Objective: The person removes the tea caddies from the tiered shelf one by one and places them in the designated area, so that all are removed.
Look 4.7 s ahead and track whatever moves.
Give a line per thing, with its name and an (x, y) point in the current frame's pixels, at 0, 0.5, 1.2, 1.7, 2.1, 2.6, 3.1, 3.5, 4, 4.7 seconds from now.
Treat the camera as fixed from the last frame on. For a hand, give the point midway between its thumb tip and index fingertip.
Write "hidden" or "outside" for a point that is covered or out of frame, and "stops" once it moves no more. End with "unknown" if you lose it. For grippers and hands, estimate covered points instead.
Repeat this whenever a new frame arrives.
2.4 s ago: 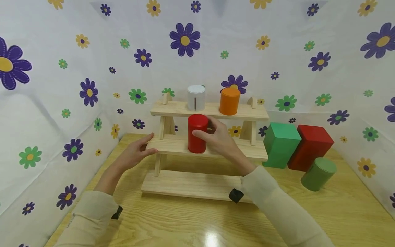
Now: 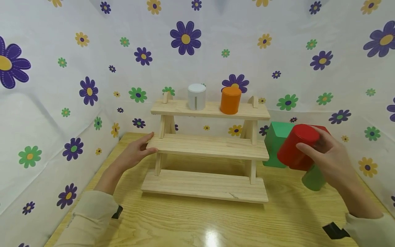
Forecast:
red cylindrical tea caddy: (297, 145) (297, 157) (291, 168) (289, 170) (288, 171) (289, 172) (285, 172) stops
right hand: (298, 136) (297, 149) (290, 159) (289, 161) (288, 163) (288, 163) (300, 152) (301, 139) (284, 119) (254, 103)

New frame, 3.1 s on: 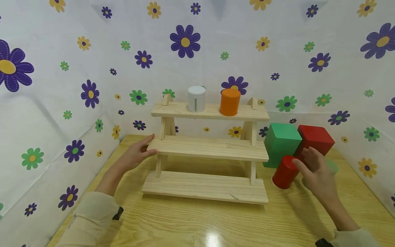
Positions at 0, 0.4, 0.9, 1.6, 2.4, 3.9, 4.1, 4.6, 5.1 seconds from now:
orange cylindrical tea caddy: (230, 102) (230, 102) (230, 102) (230, 102) (230, 102) (249, 112) (256, 118) (277, 131) (294, 143)
right hand: (299, 153) (300, 140) (283, 120) (253, 104) (232, 98) (249, 105) (256, 110) (277, 123) (294, 136)

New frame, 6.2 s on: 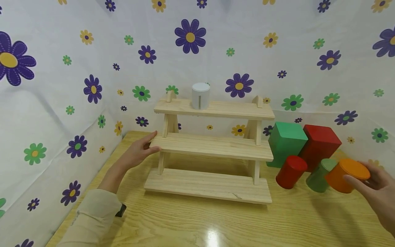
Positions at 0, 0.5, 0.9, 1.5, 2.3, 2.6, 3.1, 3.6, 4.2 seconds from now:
orange cylindrical tea caddy: (347, 176) (353, 189) (347, 197) (338, 204) (344, 208) stops
right hand: (345, 167) (343, 180) (338, 183) (334, 193) (342, 190) (348, 172) (316, 151) (287, 132) (255, 115)

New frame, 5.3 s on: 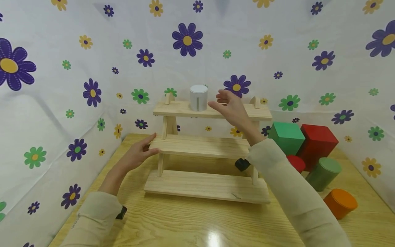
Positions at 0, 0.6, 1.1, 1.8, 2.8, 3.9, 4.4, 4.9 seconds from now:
white cylindrical tea caddy: (199, 97) (198, 98) (199, 98) (226, 106) (283, 140) (302, 182) (300, 192) (297, 198)
right hand: (214, 99) (201, 94) (199, 93) (225, 99) (283, 133) (300, 175) (298, 184) (297, 189)

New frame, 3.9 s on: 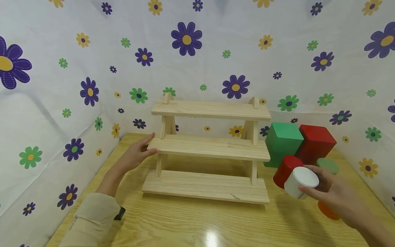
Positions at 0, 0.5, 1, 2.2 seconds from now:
white cylindrical tea caddy: (301, 183) (299, 193) (296, 198) (296, 202)
right hand: (298, 175) (297, 184) (295, 189) unknown

